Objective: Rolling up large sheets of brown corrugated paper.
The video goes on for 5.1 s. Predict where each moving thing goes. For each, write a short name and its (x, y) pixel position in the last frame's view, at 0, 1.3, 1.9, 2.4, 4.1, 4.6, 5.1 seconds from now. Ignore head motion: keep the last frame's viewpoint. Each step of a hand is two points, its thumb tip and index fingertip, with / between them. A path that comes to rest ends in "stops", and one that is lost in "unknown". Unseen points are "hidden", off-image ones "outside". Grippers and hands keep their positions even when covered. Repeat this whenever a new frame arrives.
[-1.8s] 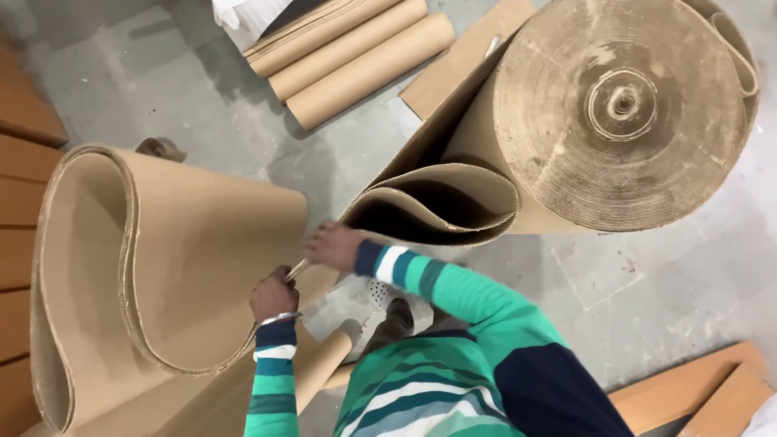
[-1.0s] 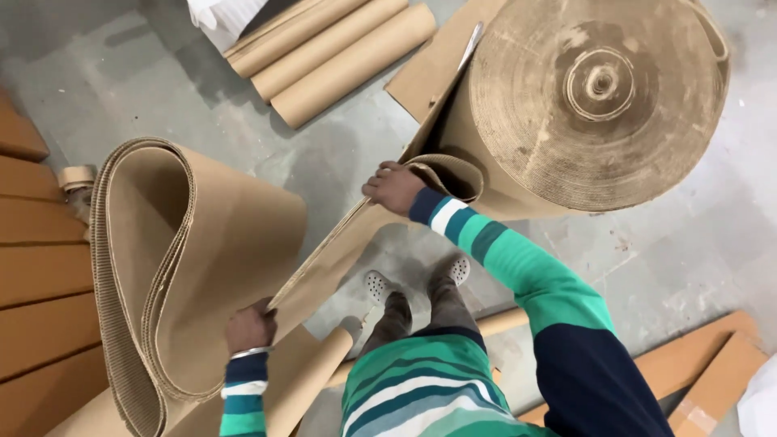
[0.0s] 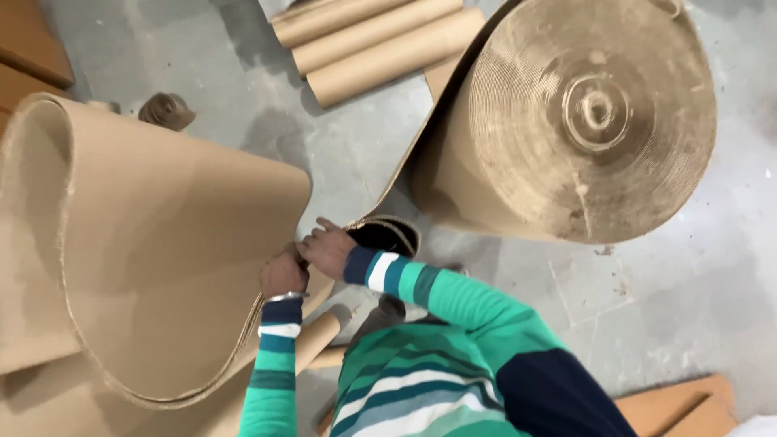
folded length of brown corrugated paper: (182, 249) (169, 239) (171, 236) (245, 218) hidden hidden (382, 233)
large roll of brown corrugated paper: (577, 119) (577, 119) (577, 119) (598, 130) outside outside outside
left hand: (302, 255)/(300, 247) (365, 220)/(359, 208) (373, 208)/(368, 207) (375, 217)/(366, 213) unknown
right hand: (314, 254)/(308, 245) (383, 203)/(383, 191) (388, 201)/(391, 188) (566, 233)/(608, 260) (771, 300)/outside outside outside

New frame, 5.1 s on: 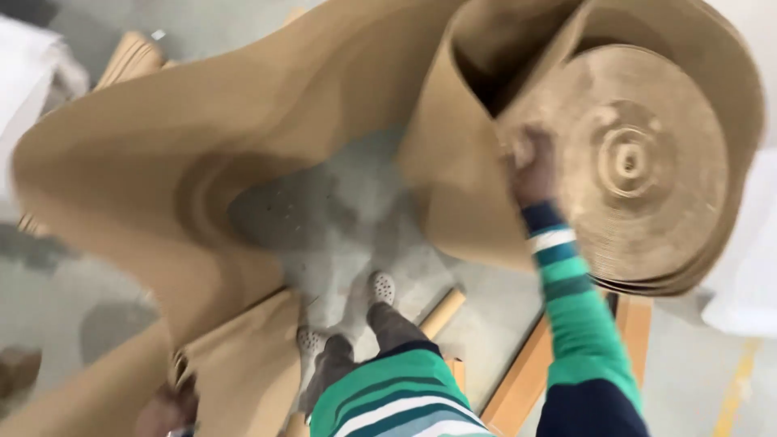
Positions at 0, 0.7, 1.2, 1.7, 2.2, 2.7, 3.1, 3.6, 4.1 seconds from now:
folded length of brown corrugated paper: (218, 376) outside outside outside outside outside outside outside outside
large roll of brown corrugated paper: (619, 168) (466, 321) stops
left hand: (188, 393)/(177, 404) (206, 382)/(195, 385) (185, 372)/(180, 370) (183, 353)/(184, 359) (188, 334)/(193, 336) (244, 324)/(236, 320) outside (382, 316)/(376, 312) outside
right hand: (506, 151)/(525, 131) (196, 364)/(187, 356) (199, 359)/(194, 355) (175, 358)/(184, 345) (181, 330)/(211, 318) (204, 318)/(209, 304) (256, 245)/(261, 232) (224, 226)/(226, 211) (199, 389)/(191, 380)

